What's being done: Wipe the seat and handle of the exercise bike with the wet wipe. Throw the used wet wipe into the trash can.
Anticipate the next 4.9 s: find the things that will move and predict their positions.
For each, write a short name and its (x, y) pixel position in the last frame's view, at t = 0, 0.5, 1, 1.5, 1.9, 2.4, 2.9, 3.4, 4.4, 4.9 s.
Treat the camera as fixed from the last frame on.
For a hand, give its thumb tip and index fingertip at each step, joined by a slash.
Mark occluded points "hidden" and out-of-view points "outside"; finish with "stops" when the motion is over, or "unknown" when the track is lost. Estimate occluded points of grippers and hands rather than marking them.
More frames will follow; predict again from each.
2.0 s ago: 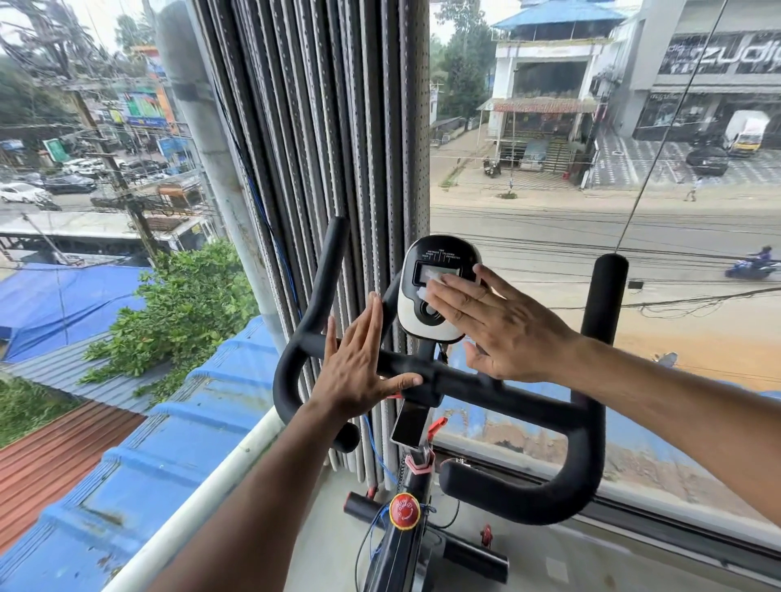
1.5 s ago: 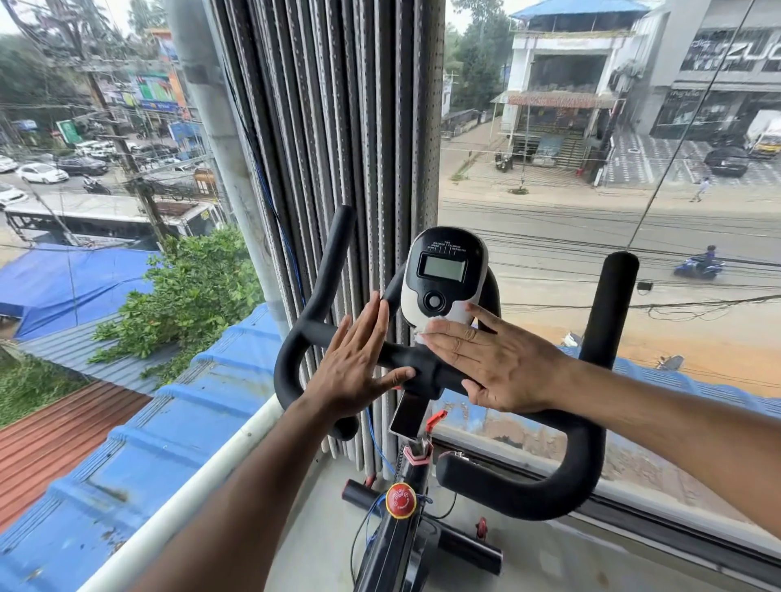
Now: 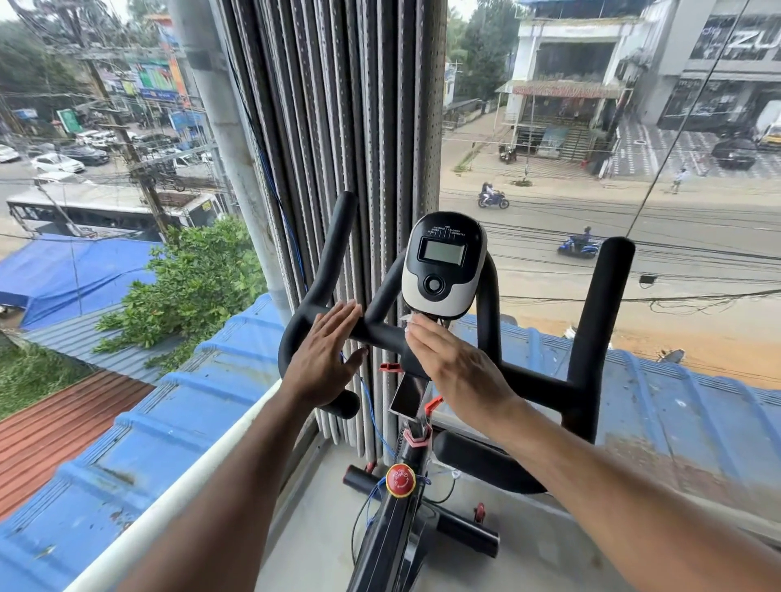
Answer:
white wet wipe: (411, 321) (426, 332) (419, 366) (408, 425) (327, 507) outside hidden hidden hidden hidden
left hand: (364, 350)/(356, 305) (366, 349)/(355, 304) (363, 350)/(355, 306) (374, 376)/(350, 338) outside/(242, 555) outside unknown
right hand: (447, 356)/(415, 329) (461, 363)/(434, 332) (437, 393)/(424, 381) (399, 427)/(406, 424) (331, 526)/(317, 505) outside unknown

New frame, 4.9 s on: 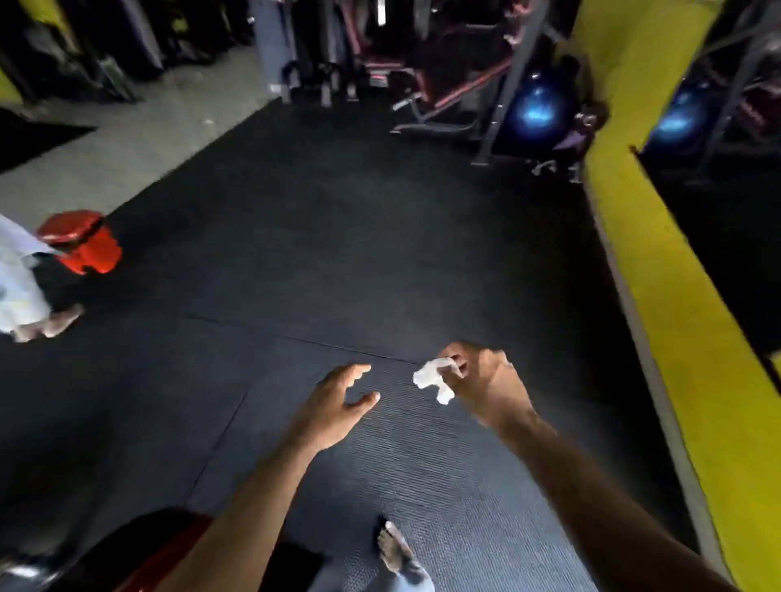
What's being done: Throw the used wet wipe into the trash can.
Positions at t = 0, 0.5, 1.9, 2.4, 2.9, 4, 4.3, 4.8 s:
white wet wipe: (436, 377) (258, 238) (138, 140) (126, 118) (73, 123) outside outside outside
left hand: (379, 397)/(372, 369) (226, 258)/(215, 253) (107, 148)/(103, 142) (106, 127)/(101, 123) (44, 133)/(38, 130) outside outside outside
right hand: (445, 360)/(443, 369) (256, 227)/(256, 228) (141, 135)/(139, 135) (129, 113)/(126, 114) (73, 119)/(70, 119) outside outside outside/(0, 157)

